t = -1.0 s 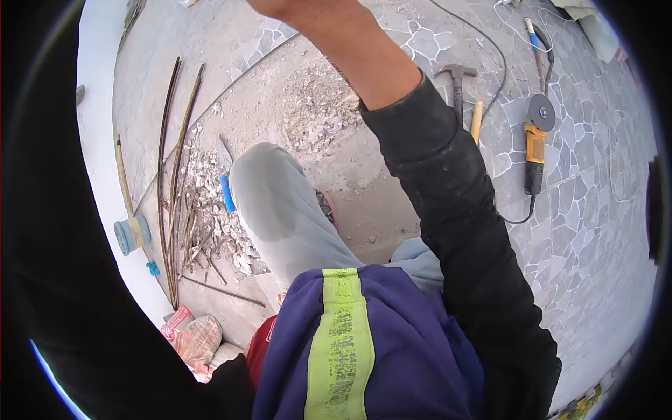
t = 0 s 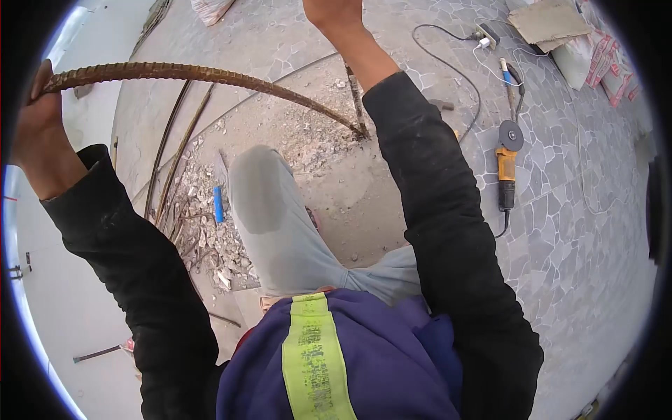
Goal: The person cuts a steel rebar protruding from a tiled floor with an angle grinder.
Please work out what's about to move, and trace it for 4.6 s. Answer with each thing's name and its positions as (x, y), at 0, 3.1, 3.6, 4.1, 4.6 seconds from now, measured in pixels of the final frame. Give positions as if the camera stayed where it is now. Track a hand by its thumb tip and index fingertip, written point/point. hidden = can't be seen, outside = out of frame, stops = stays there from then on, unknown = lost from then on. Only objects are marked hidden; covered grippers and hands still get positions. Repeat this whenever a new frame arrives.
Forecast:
long rusty steel rebar: (178, 71) (42, 212) hidden (113, 237) (125, 252)

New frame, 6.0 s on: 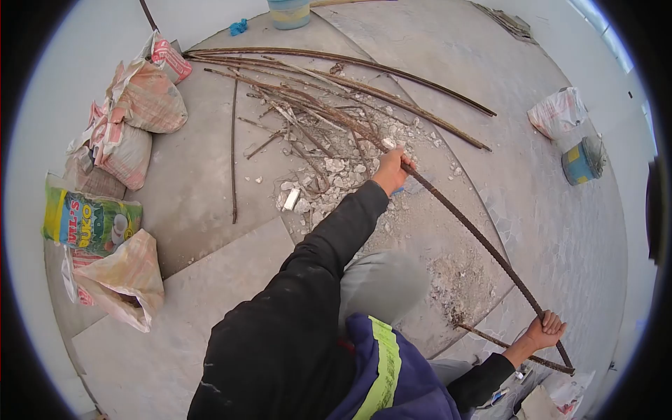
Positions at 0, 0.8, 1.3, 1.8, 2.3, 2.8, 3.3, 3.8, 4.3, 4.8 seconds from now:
long rusty steel rebar: (404, 166) (356, 129) (391, 122) (401, 72) (402, 114) (411, 147) stops
short pale wooden stick: (452, 384) (452, 384) (452, 384) (452, 384) (452, 384) (452, 384) (452, 384) (452, 385) (470, 381) (439, 344)
left hand: (399, 145)/(401, 153) (353, 158)/(343, 151) (400, 143)/(394, 124) (433, 81)/(426, 76) (422, 127)/(418, 126) (410, 255)/(413, 257) (401, 247)/(400, 247) (430, 258)/(429, 255) (452, 270)/(450, 266) (433, 237)/(430, 235)
right hand: (566, 325)/(551, 338) (490, 199)/(482, 206) (436, 150)/(432, 144) (447, 315)/(447, 316) outside outside (423, 410)/(415, 412) (440, 373)/(444, 380) (463, 380)/(464, 383) (432, 348)/(436, 345)

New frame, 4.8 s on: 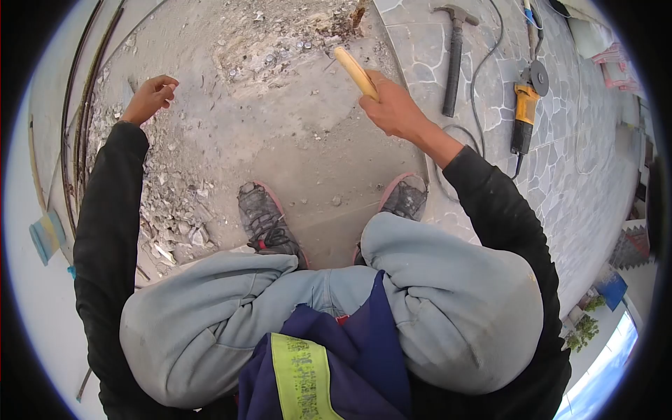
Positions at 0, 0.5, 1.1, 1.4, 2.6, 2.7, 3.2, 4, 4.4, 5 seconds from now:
short pale wooden stick: (361, 80) (331, 69) (331, 16) (300, 1) outside outside (295, 32) (327, 34) (312, 33) (357, 44)
claw hammer with black handle: (455, 59) (455, 59) (455, 56) (459, 59) (431, 44) (443, 55) (438, 86) (435, 98) (446, 101) (443, 87)
left hand: (172, 86)/(176, 86) (256, 96)/(250, 107) (340, 7)/(340, 16) (299, 3)/(293, 1) (329, 0)/(320, 4) outside (286, 35)/(293, 26) (318, 36)/(329, 22) (299, 35)/(309, 23) (351, 51)/(354, 40)
right hand: (363, 98)/(366, 83) (336, 96)/(336, 76) (449, 70)/(464, 73) (448, 71)/(461, 72) (414, 51)/(423, 64) (425, 60)/(434, 73) (422, 94)/(433, 107) (418, 106)/(429, 116) (433, 97)/(440, 115) (438, 74)/(432, 96)

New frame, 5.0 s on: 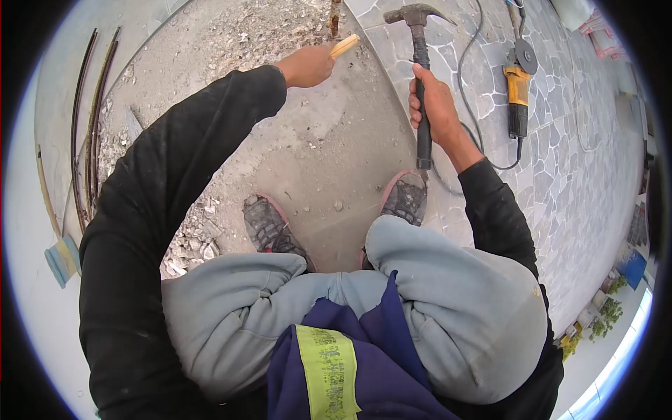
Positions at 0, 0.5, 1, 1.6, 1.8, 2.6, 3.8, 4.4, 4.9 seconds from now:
short pale wooden stick: (336, 51) (337, 30) (337, 29) (334, 34) (334, 34) (277, 84) (300, 20) (329, 12) (317, 12)
claw hammer with black handle: (422, 79) (413, 72) (415, 65) (404, 76) (401, 78) (438, 70) (447, 169) (423, 66) (399, 52)
left hand: (332, 59)/(334, 48) (336, 26)/(331, 36) (336, 28)/(333, 37) (333, 36)/(333, 44) (331, 36)/(331, 41) (267, 93)/(284, 75) (292, 21)/(290, 38) (323, 5)/(316, 11) (313, 4)/(305, 10)
right hand: (414, 66)/(413, 89) (409, 50)/(405, 74) (404, 41)/(401, 65) (390, 61)/(392, 85) (392, 57)/(395, 86) (425, 65)/(430, 79) (437, 169)/(442, 189) (420, 46)/(415, 74) (398, 36)/(390, 59)

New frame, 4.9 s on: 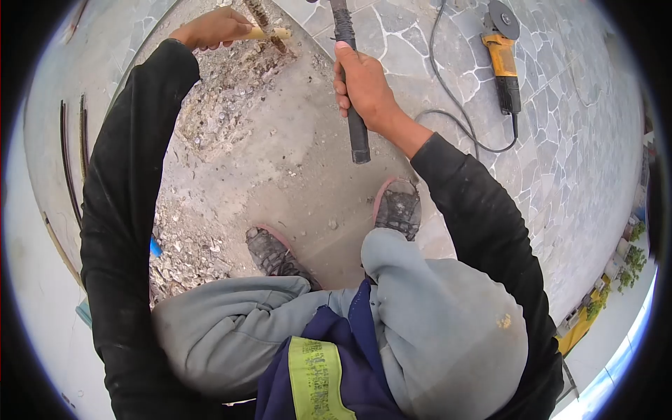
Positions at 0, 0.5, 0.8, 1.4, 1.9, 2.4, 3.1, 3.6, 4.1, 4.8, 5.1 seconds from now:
short pale wooden stick: (257, 34) (214, 80) (279, 123) (367, 30) stops
claw hammer with black handle: (348, 61) (381, 25) (381, 3) (385, 13) stops
yellow and black angle grinder: (502, 58) (502, 58) (502, 58) (502, 58) (503, 56) (524, 163) (294, 159) (252, 149) (259, 134) (267, 104) (267, 102)
left hand: (247, 28)/(244, 35) (202, 90)/(212, 90) (266, 137)/(278, 127) (306, 149)/(308, 124) (256, 172)/(264, 164) (360, 164)/(370, 126) (324, 273)/(344, 239) (289, 233)/(286, 206) (267, 132)/(283, 132) (280, 102)/(283, 103) (280, 100)/(282, 100)
right hand: (339, 45)/(339, 73) (377, 35)/(383, 28) (379, 12)/(389, 8) (370, 28)/(378, 22) (492, 80)/(513, 78) (509, 226)/(486, 169) (285, 195)/(295, 188) (243, 182)/(244, 180) (249, 169)/(255, 165) (258, 147)/(273, 126) (258, 144)/(270, 124)

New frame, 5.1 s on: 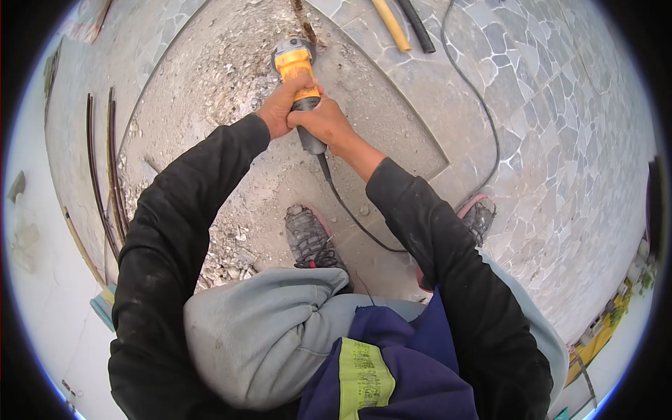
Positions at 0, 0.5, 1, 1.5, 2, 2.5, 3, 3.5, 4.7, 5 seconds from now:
yellow and black angle grinder: (300, 84) (296, 86) (290, 82) (285, 86) (282, 80) (285, 85) (284, 80) (289, 81) stops
left hand: (314, 79)/(315, 81) (310, 81)/(312, 84) (309, 81)/(309, 84) (304, 84)/(304, 88) (300, 76)/(303, 80) (303, 82)/(306, 85) (303, 76)/(305, 79) stops
right hand: (292, 120)/(303, 105) (287, 121)/(295, 108) (279, 118)/(287, 108) (275, 119)/(280, 112) (271, 110)/(276, 105) (275, 118)/(281, 112) (274, 113)/(279, 110) (281, 114)/(286, 110) stops

